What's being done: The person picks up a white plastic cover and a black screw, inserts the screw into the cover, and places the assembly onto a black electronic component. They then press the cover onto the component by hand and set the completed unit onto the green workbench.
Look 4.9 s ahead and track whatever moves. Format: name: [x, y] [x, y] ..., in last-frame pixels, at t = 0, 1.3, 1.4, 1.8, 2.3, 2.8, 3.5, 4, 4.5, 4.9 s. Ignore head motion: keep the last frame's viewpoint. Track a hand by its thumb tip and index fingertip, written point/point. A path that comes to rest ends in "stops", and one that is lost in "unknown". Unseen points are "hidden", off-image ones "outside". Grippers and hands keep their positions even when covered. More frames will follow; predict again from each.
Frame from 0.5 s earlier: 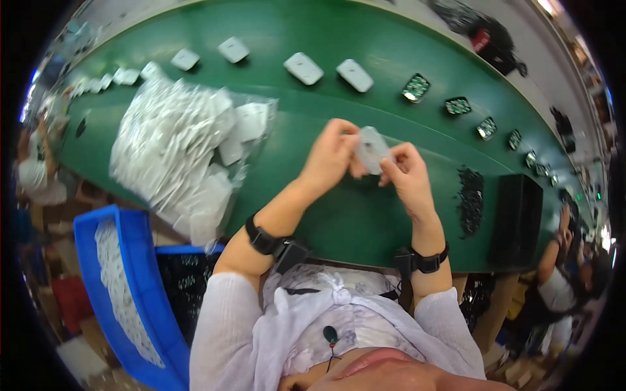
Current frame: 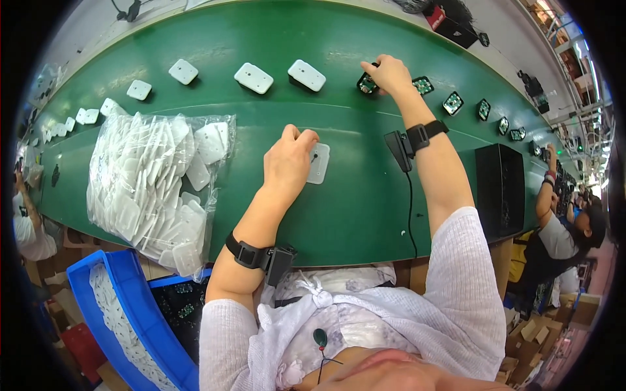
white plastic cover: [317, 163] [332, 165] [332, 166] [350, 160] [355, 125] [359, 84] [337, 88] stops
black electronic component: [370, 82] [336, 174] [335, 175] [343, 148] [349, 108] [350, 89] [323, 94] stops
clear bag of white covers: [152, 186] [152, 186] [152, 186] [152, 186] [152, 186] [149, 179] [145, 183] [143, 192] [149, 199] [144, 190]
left hand: [314, 142]/[313, 141] [296, 184]/[329, 158] [296, 185]/[329, 159] [330, 166]/[327, 140] [309, 161]/[302, 146] [203, 174]/[199, 159] [188, 195]/[174, 188] [155, 240]/[145, 256] [197, 255]/[193, 264] [199, 229]/[194, 233]
right hand: [362, 65]/[375, 67] [346, 179]/[340, 156] [347, 179]/[340, 157] [361, 148]/[354, 128] [358, 119]/[362, 100] [356, 76]/[358, 71] [233, 152]/[229, 128] [213, 102]/[210, 102] [217, 102]/[211, 99] [165, 215]/[131, 191]

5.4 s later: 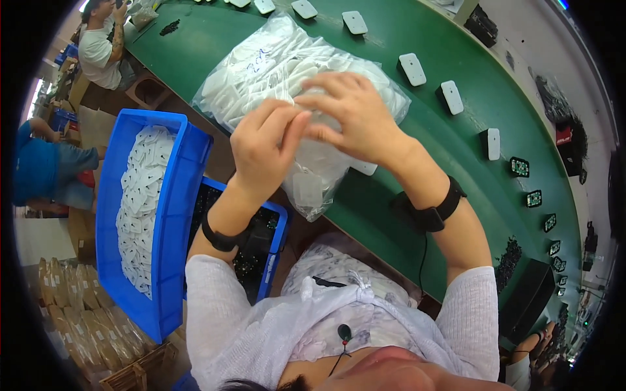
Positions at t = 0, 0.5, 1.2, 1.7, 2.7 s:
clear bag of white covers: [291, 98] [300, 102] [308, 98] [326, 90] [322, 99]
left hand: [305, 122]/[300, 118] [312, 69]/[280, 47] [305, 155]/[288, 133] [341, 166]/[325, 132] [381, 151]/[374, 129]
right hand: [310, 133]/[298, 96] [346, 35]/[350, 36] [326, 109]/[313, 75] [361, 137]/[346, 116] [359, 119]/[356, 97]

